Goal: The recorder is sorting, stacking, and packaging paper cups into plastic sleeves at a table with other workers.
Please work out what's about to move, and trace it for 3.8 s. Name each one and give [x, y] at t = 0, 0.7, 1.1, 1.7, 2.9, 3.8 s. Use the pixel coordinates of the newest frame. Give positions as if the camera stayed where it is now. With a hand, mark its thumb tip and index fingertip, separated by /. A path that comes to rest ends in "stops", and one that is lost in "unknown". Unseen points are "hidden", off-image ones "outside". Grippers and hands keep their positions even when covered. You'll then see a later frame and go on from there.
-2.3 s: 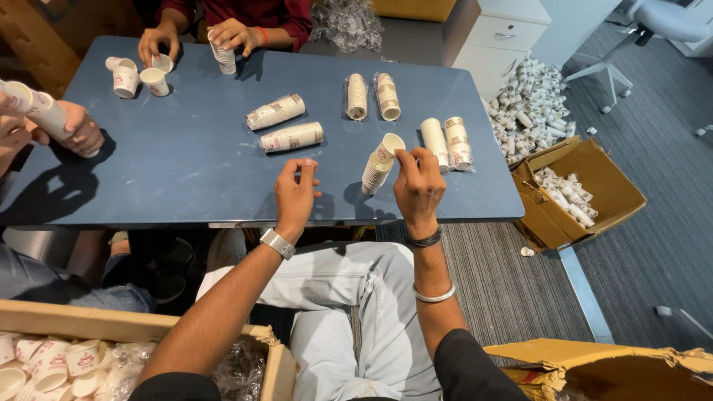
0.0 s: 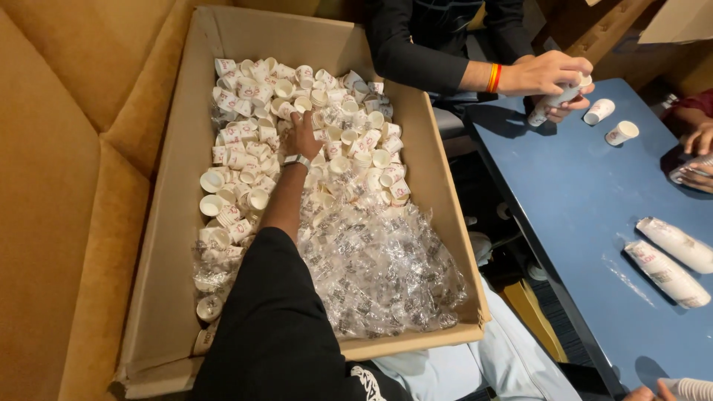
handful of paper cups: hidden [312, 118] [323, 108] [621, 321] [619, 321] [639, 325]
left hand: [323, 144]/[310, 112] [327, 131]/[311, 118] [348, 103]/[341, 88] [660, 342]/[661, 339] [680, 327]/[647, 324] [671, 294]/[654, 311]

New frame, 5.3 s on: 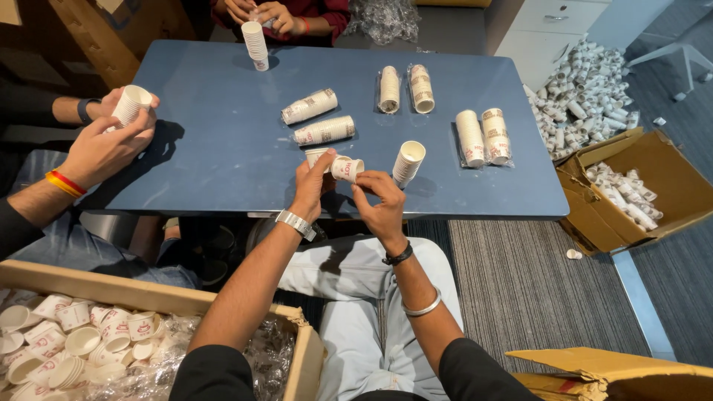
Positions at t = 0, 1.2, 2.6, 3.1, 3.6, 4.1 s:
right hand: [355, 187]/[355, 179] [342, 195]/[343, 190] [418, 166]/[406, 148] [339, 196]/[340, 189] [415, 155]/[415, 150] [413, 167]/[407, 152]

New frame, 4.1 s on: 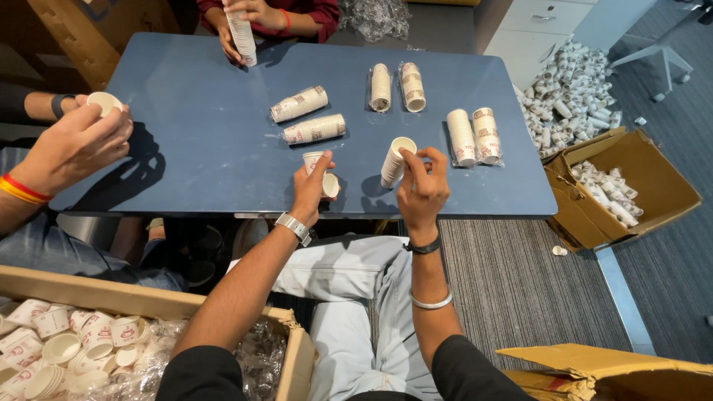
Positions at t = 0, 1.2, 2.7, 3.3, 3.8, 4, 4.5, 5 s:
tall stack of paper cups: [396, 163] [396, 163] [396, 163] [396, 163] [396, 163] [396, 163] [396, 163] [376, 176]
handful of paper cups: [321, 173] [334, 176] [340, 183] [341, 183] [344, 189] [363, 177] [408, 140] hidden
left hand: [329, 154]/[332, 166] [351, 180]/[344, 172] [356, 192]/[351, 182] [357, 194]/[353, 182] [355, 205]/[357, 180] [353, 205]/[355, 174] [357, 204]/[358, 178] [372, 211]/[372, 176]
right hand: [407, 166]/[401, 151] [417, 155]/[414, 144] [421, 140]/[421, 134] [403, 155]/[402, 148] [354, 185]/[352, 179] [380, 170]/[377, 162] [426, 128]/[421, 122] [393, 197]/[383, 168]

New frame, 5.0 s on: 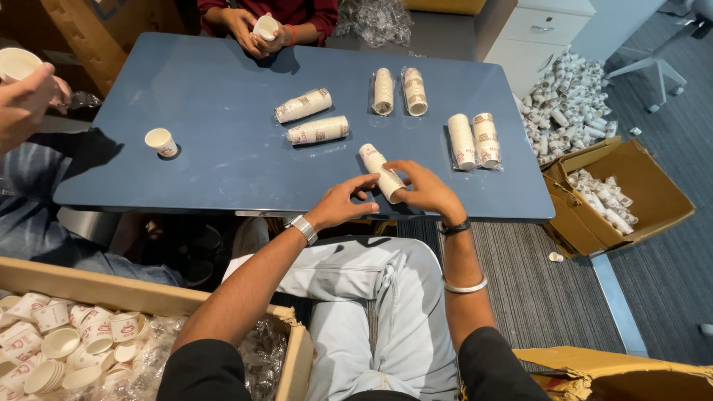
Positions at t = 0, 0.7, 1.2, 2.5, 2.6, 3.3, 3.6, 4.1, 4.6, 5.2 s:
tall stack of paper cups: [381, 173] [372, 186] [390, 184] [381, 224] [380, 225] [433, 223] [452, 221] [456, 218] [452, 228] [414, 243]
clear plastic sleeve: hidden hidden hidden outside outside [257, 163] [360, 181] [364, 162] [371, 169] [376, 174]
left hand: [375, 208]/[376, 175] [356, 187]/[357, 153] [362, 178]/[356, 140] outside outside [309, 231]/[306, 219] [387, 230]/[385, 220] [382, 205]/[393, 182] [375, 204]/[371, 200] [377, 190]/[381, 182]
right hand: [396, 195]/[387, 166] [376, 208]/[372, 158] [413, 201]/[377, 158] [408, 209]/[380, 183] [418, 215]/[383, 186] [467, 240]/[431, 189] [477, 252]/[449, 194] [482, 250]/[445, 194] [478, 255]/[436, 198] [447, 263]/[395, 213]

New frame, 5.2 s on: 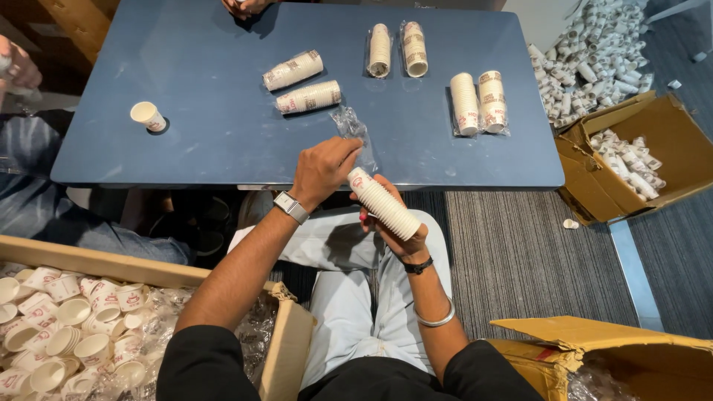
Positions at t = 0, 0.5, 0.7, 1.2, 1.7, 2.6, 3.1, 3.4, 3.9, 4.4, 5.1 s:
tall stack of paper cups: [383, 204] [383, 195] [378, 195] [379, 198] [382, 182] [380, 165] [368, 155] [363, 158] [366, 156] [363, 153] [409, 141]
clear plastic sleeve: [353, 134] [338, 126] [342, 131] [354, 126] [359, 143] [379, 161] [373, 146] [364, 155] [366, 154] [363, 152] [409, 141]
left hand: [355, 151]/[358, 142] [359, 159]/[362, 149] [368, 169]/[371, 159] [372, 174]/[376, 168] [378, 177]/[377, 173] [397, 219]/[396, 205] [373, 189]/[370, 152] [374, 189]/[371, 149] [374, 176]/[364, 142] [368, 175]/[361, 144] [361, 153]/[331, 107]
right hand: [424, 226]/[377, 176] [410, 219]/[383, 171] [393, 220]/[381, 169] [394, 227]/[389, 161] [384, 200]/[393, 165] [396, 185]/[396, 179] [405, 170]/[400, 147] [367, 153]/[373, 143] [373, 141]/[382, 137] [352, 153]/[368, 147] [402, 165]/[419, 144]

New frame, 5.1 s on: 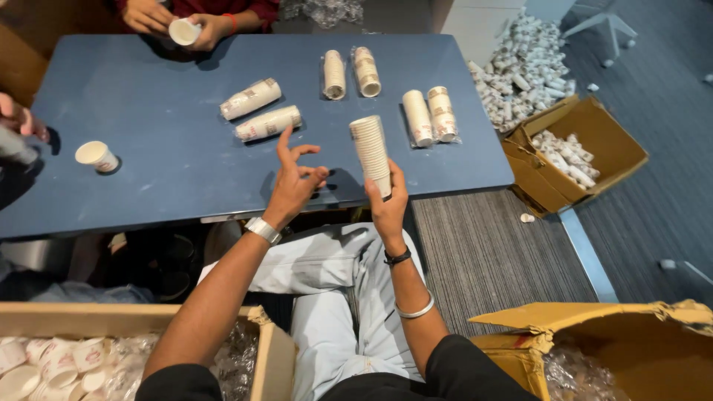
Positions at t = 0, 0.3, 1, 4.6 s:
tall stack of paper cups: [372, 156] [493, 105] [468, 100] hidden
clear plastic sleeve: [372, 156] [493, 105] [468, 100] hidden
left hand: [328, 171]/[293, 130] [344, 187]/[328, 153] [422, 157]/[401, 105] outside
right hand: [368, 179]/[382, 158] [482, 122]/[489, 118] [481, 96]/[480, 94] unknown

